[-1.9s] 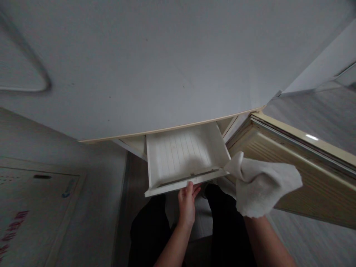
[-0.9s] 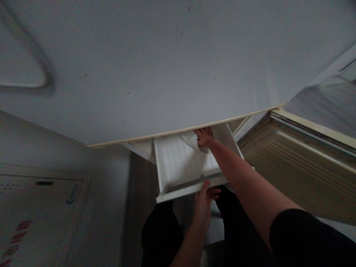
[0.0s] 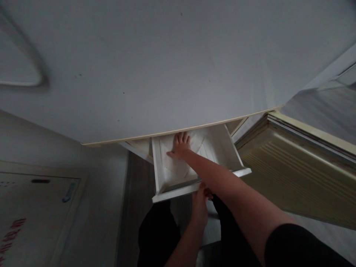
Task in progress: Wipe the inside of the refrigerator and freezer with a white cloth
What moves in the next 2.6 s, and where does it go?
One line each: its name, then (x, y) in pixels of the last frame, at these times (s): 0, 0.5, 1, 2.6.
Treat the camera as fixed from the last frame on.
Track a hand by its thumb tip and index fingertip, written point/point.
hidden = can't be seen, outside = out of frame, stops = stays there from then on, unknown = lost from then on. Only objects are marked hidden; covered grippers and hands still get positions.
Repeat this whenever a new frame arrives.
white cloth: (179, 158) (201, 150) (178, 157) (176, 165)
left hand: (205, 180)/(210, 187) (204, 180)/(209, 187) (213, 183)/(213, 192) (213, 183)/(213, 189)
right hand: (170, 154)/(178, 136) (195, 142)/(200, 129) (175, 169)/(173, 146) (177, 184)/(167, 168)

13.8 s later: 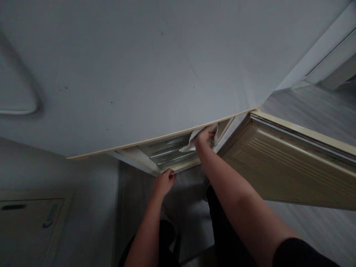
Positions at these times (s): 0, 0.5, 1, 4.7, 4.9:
white cloth: (197, 138) (200, 153) (204, 173) (174, 167) (181, 162)
white plastic freezer drawer: (178, 158) (178, 158) (178, 158) (192, 166) (191, 166)
left hand: (175, 174)/(175, 173) (185, 174)/(183, 174) (180, 149)/(182, 150) (194, 192)/(193, 192) (194, 197)/(193, 188)

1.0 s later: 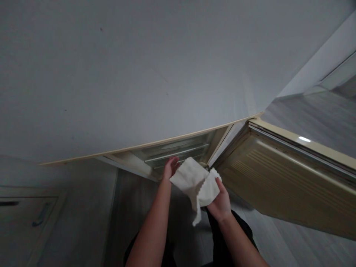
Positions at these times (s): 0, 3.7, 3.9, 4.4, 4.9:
white cloth: (196, 184) (170, 172) (177, 168) (188, 166) (176, 172)
white plastic freezer drawer: (179, 159) (186, 173) stops
left hand: (175, 154)/(177, 155) (187, 202)/(185, 202) (186, 208)/(186, 198) (188, 212)/(183, 198) (190, 210)/(185, 194)
right hand: (213, 174)/(203, 171) (162, 178)/(160, 165) (172, 170)/(175, 154) (182, 175)/(187, 155) (171, 189)/(165, 167)

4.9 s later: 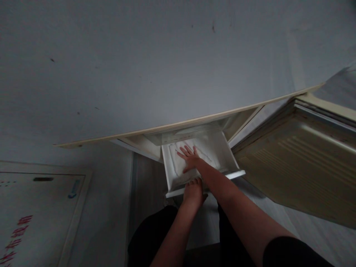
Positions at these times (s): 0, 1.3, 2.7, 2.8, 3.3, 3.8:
white cloth: (188, 158) (201, 155) (201, 148) (205, 149) (179, 162) (210, 154)
right hand: (183, 174)/(177, 153) (210, 172)/(198, 151) (196, 147)/(199, 137) (200, 149)/(205, 137) (177, 172)/(169, 163) (207, 168)/(205, 147)

